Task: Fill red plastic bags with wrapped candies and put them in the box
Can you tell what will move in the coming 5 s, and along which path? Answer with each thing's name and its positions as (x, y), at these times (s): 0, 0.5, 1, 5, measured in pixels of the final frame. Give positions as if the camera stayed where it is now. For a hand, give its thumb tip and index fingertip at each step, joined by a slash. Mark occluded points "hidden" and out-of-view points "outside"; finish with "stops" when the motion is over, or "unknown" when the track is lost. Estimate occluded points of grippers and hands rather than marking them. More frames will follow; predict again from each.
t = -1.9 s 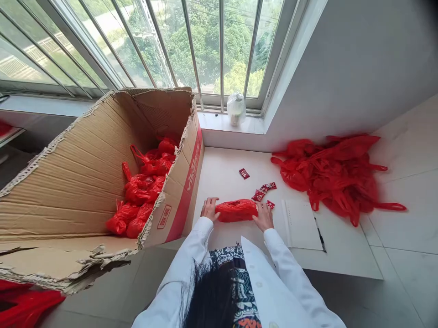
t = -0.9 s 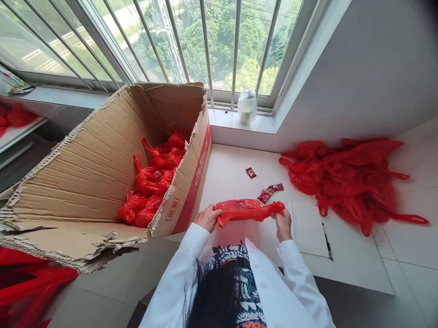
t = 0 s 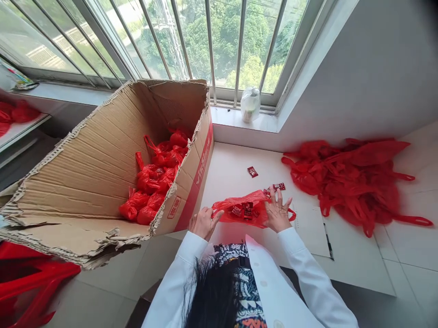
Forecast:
left hand: (221, 213)/(214, 219) (215, 215)/(222, 202) (225, 214)/(221, 190) (224, 218)/(221, 192)
right hand: (265, 220)/(265, 205) (264, 214)/(260, 194) (250, 199)/(244, 199) unknown

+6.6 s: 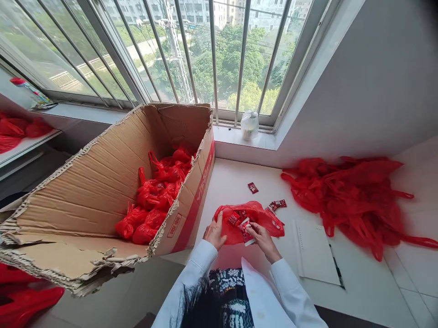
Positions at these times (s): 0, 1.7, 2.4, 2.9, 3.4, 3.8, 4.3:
dark red wrapped candy packet: (247, 231) (251, 238) (245, 232) (241, 229) (274, 229) (288, 226) (276, 244)
right hand: (247, 228)/(245, 225) (249, 236)/(247, 227) unknown

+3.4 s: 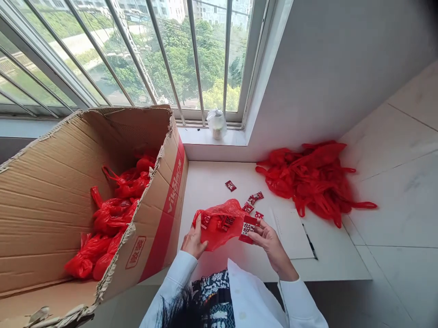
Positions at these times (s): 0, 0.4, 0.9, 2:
dark red wrapped candy packet: (248, 230) (264, 221) (256, 239) (268, 208)
left hand: (204, 240)/(199, 213) (201, 246)/(197, 219) (202, 247)/(199, 219) (201, 250)/(200, 220)
right hand: (250, 231)/(248, 219) (263, 221)/(263, 215) (255, 232)/(257, 231) (247, 235)/(247, 209)

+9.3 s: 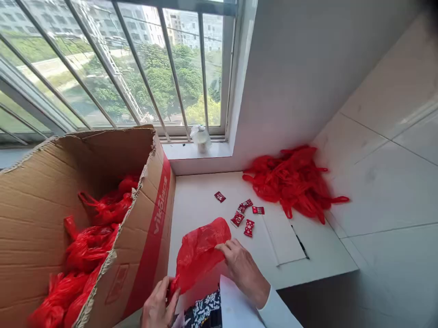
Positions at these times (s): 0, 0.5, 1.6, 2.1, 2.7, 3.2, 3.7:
red plastic bag of candies: (201, 252) (208, 247) (213, 247) (207, 249) (207, 268) (205, 270) (203, 260)
left hand: (178, 286)/(178, 280) (192, 270)/(189, 262) (197, 277)/(195, 262) (187, 275)/(185, 270) (210, 256)/(208, 244) (206, 250)/(208, 252) (205, 253)/(199, 256)
right hand: (233, 258)/(215, 249) (242, 242)/(229, 232) (242, 243)/(234, 231) (236, 236)/(230, 235) (200, 270)/(190, 275) (200, 246)/(197, 249) (209, 269)/(211, 271)

